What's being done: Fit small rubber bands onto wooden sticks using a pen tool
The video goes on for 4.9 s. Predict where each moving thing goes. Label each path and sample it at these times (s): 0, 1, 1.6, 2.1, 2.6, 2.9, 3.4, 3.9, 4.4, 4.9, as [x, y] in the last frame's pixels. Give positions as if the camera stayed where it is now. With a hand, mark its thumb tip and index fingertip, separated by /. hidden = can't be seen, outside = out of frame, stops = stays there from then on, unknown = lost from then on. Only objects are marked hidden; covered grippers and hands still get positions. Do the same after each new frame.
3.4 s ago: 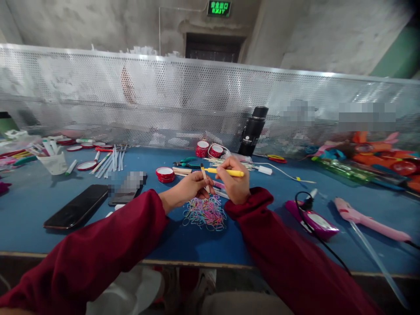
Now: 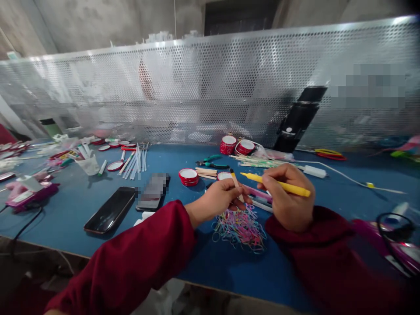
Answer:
yellow marker pen: [276, 184] [263, 176] [265, 177] [269, 176] [269, 177] [271, 176] [271, 175] [266, 177] [269, 181] [269, 179]
flat wooden stick with dark tip: [236, 184] [238, 188] [242, 183] [245, 179] [245, 180] [247, 179] [246, 177] [243, 180] [240, 181] [238, 181]
right hand: [264, 174]/[266, 181] [251, 171]/[245, 170] [244, 179]/[250, 173] [246, 176]/[253, 171] [247, 175]/[253, 171] [247, 174]/[255, 169] [248, 173]/[257, 167] [247, 175]/[254, 170] [263, 175]/[260, 175] [263, 174]/[261, 178]

